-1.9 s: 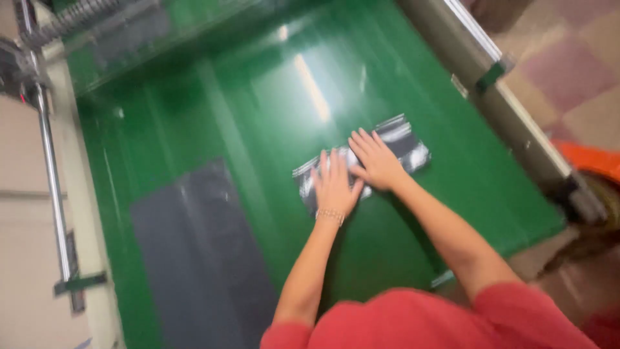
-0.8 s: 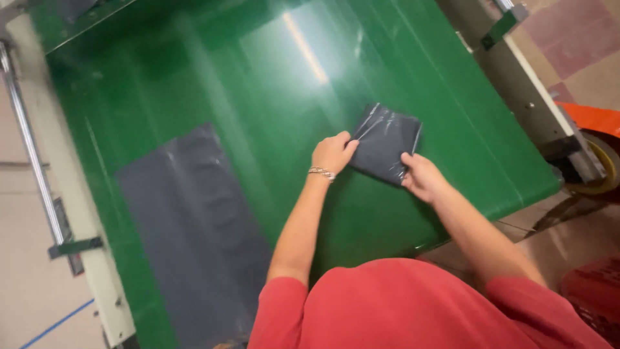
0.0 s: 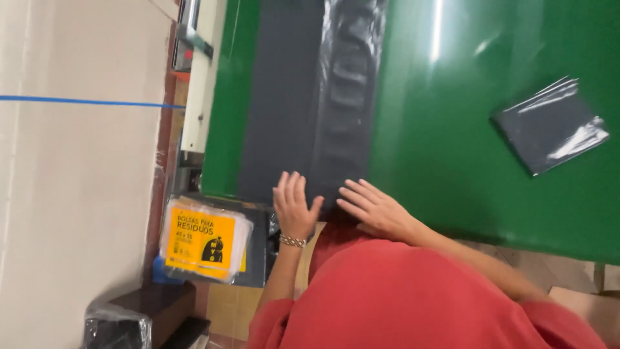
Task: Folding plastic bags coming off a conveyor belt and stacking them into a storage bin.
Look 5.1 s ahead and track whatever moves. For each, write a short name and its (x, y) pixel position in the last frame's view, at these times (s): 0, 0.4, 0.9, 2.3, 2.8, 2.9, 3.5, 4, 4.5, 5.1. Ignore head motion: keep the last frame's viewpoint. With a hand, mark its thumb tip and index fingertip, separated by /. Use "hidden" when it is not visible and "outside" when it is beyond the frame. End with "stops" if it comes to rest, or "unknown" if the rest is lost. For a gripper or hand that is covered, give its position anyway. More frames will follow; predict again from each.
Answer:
dark gray plastic bag: (312, 102) (303, 121) (313, 79) (314, 85) (311, 83) (312, 83) (327, 115) (344, 110) (371, 115) (539, 125)
left hand: (323, 198)/(303, 178) (320, 189)/(309, 158) (253, 73)/(280, 107) (235, 36)/(275, 45) (271, 108)/(262, 82) (275, 114)/(272, 102) (319, 144)/(314, 142) (323, 100)/(316, 97) (349, 111)/(340, 101) (532, 97)/(513, 95)
right hand: (359, 226)/(339, 201) (337, 219)/(315, 203) (344, 113)/(344, 103) (351, 62)/(350, 57) (351, 108)/(345, 104) (349, 112)/(343, 104) (308, 155)/(302, 144) (355, 123)/(352, 122) (376, 135)/(390, 123) (566, 141)/outside

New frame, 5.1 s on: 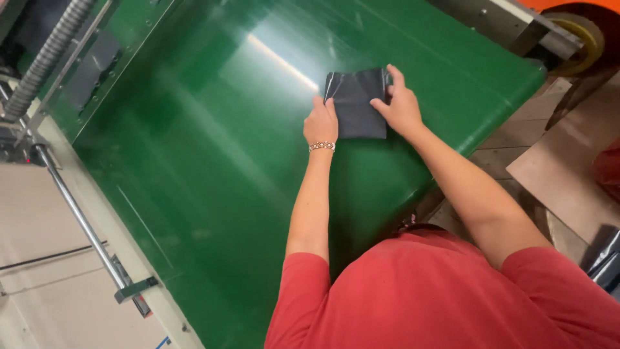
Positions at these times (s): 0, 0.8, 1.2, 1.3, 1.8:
dark gray plastic bag: (363, 105) (366, 108) (355, 198) (351, 226) (416, 244)
dark gray plastic bag: (356, 104) (365, 105) (354, 202) (351, 232) (414, 251)
left hand: (330, 100)/(322, 108) (354, 97)/(342, 90) (352, 187)/(341, 181) (349, 210)/(338, 203) (383, 244)/(387, 230)
right hand: (373, 101)/(389, 65) (372, 111)/(390, 57) (353, 203)/(338, 182) (348, 224)/(333, 203) (444, 249)/(436, 232)

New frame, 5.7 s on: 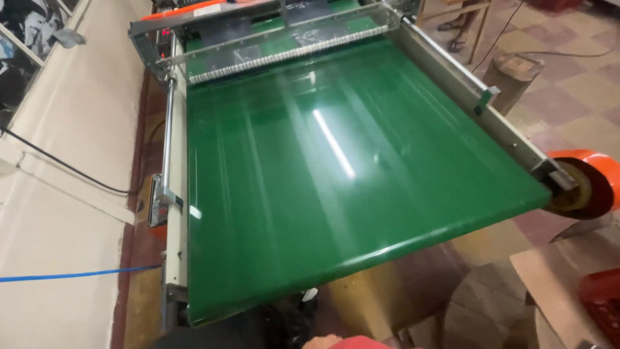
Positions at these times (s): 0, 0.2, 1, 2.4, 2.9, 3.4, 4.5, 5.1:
dark gray plastic bag: hidden (329, 63) (329, 63) (415, 150) (404, 135) (379, 132) (391, 125) (400, 130)

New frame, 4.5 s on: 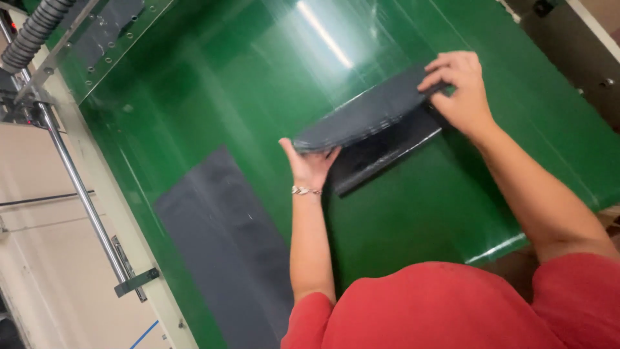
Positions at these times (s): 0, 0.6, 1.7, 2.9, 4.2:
dark gray plastic bag: (373, 126) (387, 131) (389, 129) (402, 149) (393, 142)
dark gray plastic bag: (231, 252) (231, 252) (231, 252) (231, 252) (228, 220)
left hand: (279, 143)/(313, 126) (327, 164)/(303, 152) (365, 183)/(362, 189) (363, 163)/(346, 166) (163, 265)/(158, 263)
right hand: (434, 91)/(423, 89) (472, 110)/(446, 108) (381, 185)/(361, 162) (438, 167)/(440, 153) (234, 228)/(226, 221)

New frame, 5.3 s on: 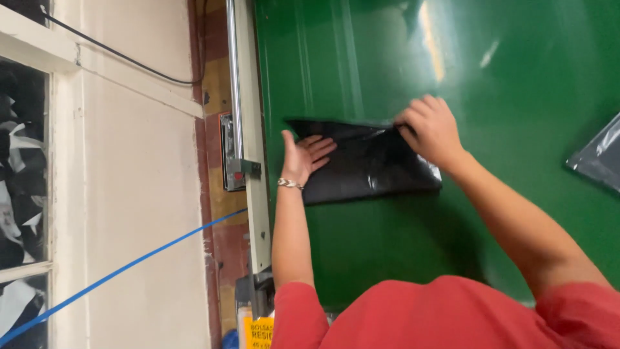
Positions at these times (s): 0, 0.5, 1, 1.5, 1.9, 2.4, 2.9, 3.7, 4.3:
dark gray plastic bag: (598, 155) (598, 155) (598, 155) (598, 155) (598, 155) (591, 150) (584, 145) (591, 334) outside
dark gray plastic bag: (363, 162) (376, 174) (411, 216) (415, 186) (533, 221) outside outside outside outside
left hand: (283, 127)/(322, 136) (333, 208)/(330, 195) (385, 221)/(381, 219) (378, 170)/(360, 163) (452, 192)/(442, 179) (605, 125)/(579, 123) (574, 124)/(555, 110) (616, 323)/outside outside
right hand: (400, 128)/(402, 123) (410, 181)/(407, 179) (383, 245)/(376, 238) (409, 188)/(406, 189) (486, 214)/(503, 196) outside outside (597, 344)/(611, 310) outside

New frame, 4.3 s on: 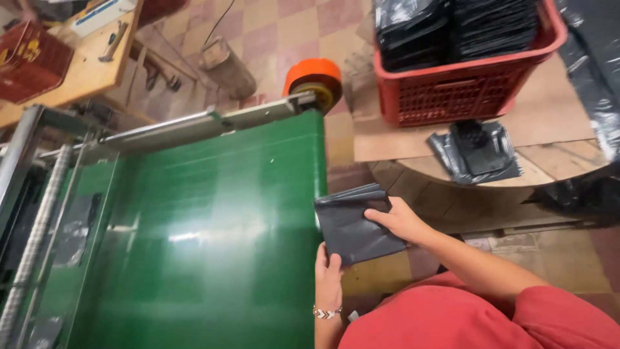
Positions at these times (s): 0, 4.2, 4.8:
left hand: (337, 252)/(334, 239) (358, 321)/(346, 318) (318, 240)/(312, 230)
right hand: (366, 211)/(361, 204) (318, 198)/(302, 175) (308, 167)/(322, 140)

